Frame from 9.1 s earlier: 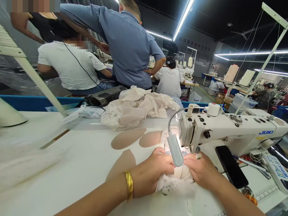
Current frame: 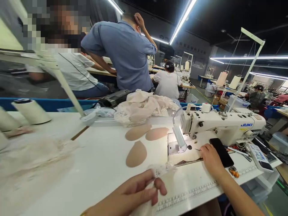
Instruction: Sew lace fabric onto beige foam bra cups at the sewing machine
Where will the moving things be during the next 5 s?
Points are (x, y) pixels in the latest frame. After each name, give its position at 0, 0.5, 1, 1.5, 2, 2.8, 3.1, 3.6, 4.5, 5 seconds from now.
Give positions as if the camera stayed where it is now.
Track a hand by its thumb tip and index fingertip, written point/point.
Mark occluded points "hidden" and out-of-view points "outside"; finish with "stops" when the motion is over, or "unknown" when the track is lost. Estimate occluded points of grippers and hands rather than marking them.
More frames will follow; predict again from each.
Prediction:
sheer cream lace piece: hidden (161, 188) (166, 180) (176, 178) (169, 181) (166, 183) (168, 182) (167, 186) (156, 160) (160, 158)
sheer cream lace piece: hidden (155, 205) (126, 188) (99, 173) stops
beige teardrop foam cup: (138, 132) (138, 132) (138, 132) (138, 132) (138, 132) (138, 132) (139, 130) (163, 170) (163, 162) (176, 153)
dark metal thread snips: (198, 150) (172, 174) (183, 167) (201, 153) stops
right hand: (201, 151)/(198, 154) (177, 174)/(174, 182) (189, 171)/(189, 174) (187, 169)/(186, 156) (177, 163)/(179, 172) (173, 155)/(176, 163) (173, 156)/(176, 163) (182, 150)/(176, 161) (176, 164)/(171, 171) (184, 160)/(178, 166)

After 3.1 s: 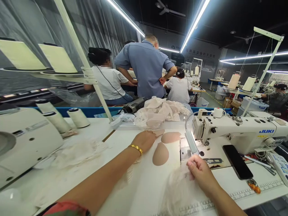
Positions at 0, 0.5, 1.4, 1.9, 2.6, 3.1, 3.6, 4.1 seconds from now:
sheer cream lace piece: (182, 187) (182, 191) (171, 163) (175, 162) (175, 162) (176, 160) (177, 157) (177, 157)
beige teardrop foam cup: (155, 133) (179, 176) (178, 166) (190, 158) (191, 158) (192, 157) stops
left hand: (159, 138)/(157, 136) (177, 165)/(172, 171) (177, 180)/(177, 181) (181, 165)/(183, 172) (185, 168)/(188, 172) (186, 166)/(190, 169) (188, 156)/(190, 160) (189, 156)/(191, 159)
right hand: (187, 161)/(190, 168) (195, 155)/(189, 166) (189, 169)/(185, 175) (198, 165)/(192, 171) (198, 170)/(191, 176) (199, 166)/(192, 168) (199, 160)/(196, 163) (199, 160)/(195, 162)

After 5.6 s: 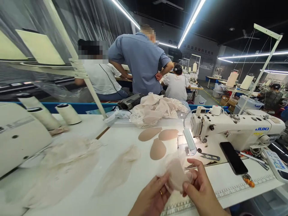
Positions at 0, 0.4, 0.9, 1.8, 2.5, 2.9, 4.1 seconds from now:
sheer cream lace piece: (178, 172) (183, 188) (185, 187) (184, 171) (188, 166) (188, 165) (188, 161)
beige teardrop foam cup: (178, 174) (183, 188) (185, 188) (186, 172) (190, 163) (190, 163) (189, 159)
left hand: (172, 173)/(171, 170) (176, 170)/(179, 168) (179, 173)/(184, 171) (189, 168)/(193, 167) (181, 169)/(181, 174) (182, 167)/(182, 172) (179, 156)/(183, 163)
right hand: (182, 182)/(186, 161) (192, 186)/(193, 164) (191, 180)/(193, 160) (191, 184)/(194, 154) (198, 156)/(193, 159) (198, 155)/(190, 157) (200, 161)/(194, 163)

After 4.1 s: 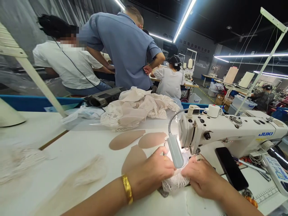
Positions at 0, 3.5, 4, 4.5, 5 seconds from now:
sheer cream lace piece: (176, 177) (182, 167) (180, 167) (176, 168) (164, 148)
beige teardrop foam cup: (178, 174) (181, 168) (179, 168) (176, 170) (168, 148)
left hand: (166, 170)/(170, 181) (171, 168)/(178, 176) (171, 176)/(173, 185) (172, 164)/(176, 171) (146, 204)/(153, 194)
right hand: (192, 175)/(184, 179) (195, 161)/(189, 165) (193, 174)/(189, 182) (191, 170)/(187, 174) (196, 163)/(190, 161)

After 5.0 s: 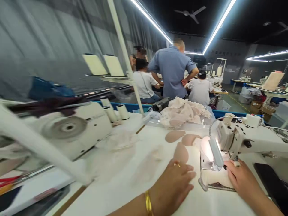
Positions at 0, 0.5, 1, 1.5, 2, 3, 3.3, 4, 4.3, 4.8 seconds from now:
sheer cream lace piece: (148, 163) (168, 162) (187, 209) (187, 208) (187, 211) (200, 215) outside (207, 172) (208, 172) (209, 173)
beige teardrop foam cup: (181, 153) (181, 153) (181, 153) (181, 153) (181, 153) (183, 201) (189, 210) (207, 173) (209, 173) (210, 174)
left hand: (191, 185)/(195, 180) (165, 151)/(164, 158) (170, 191)/(173, 177) (179, 178)/(181, 179) (183, 184)/(181, 191) (186, 186)/(181, 194) (194, 201)/(196, 193) (199, 167)/(203, 178) (204, 168)/(206, 176) (206, 168)/(209, 172)
right hand: (229, 167)/(222, 164) (205, 184)/(200, 190) (207, 183)/(204, 184) (194, 188)/(191, 179) (188, 196)/(191, 187) (204, 173)/(197, 183) (202, 192)/(198, 194) (219, 171)/(212, 176) (220, 172)/(212, 174) (221, 173)/(214, 174)

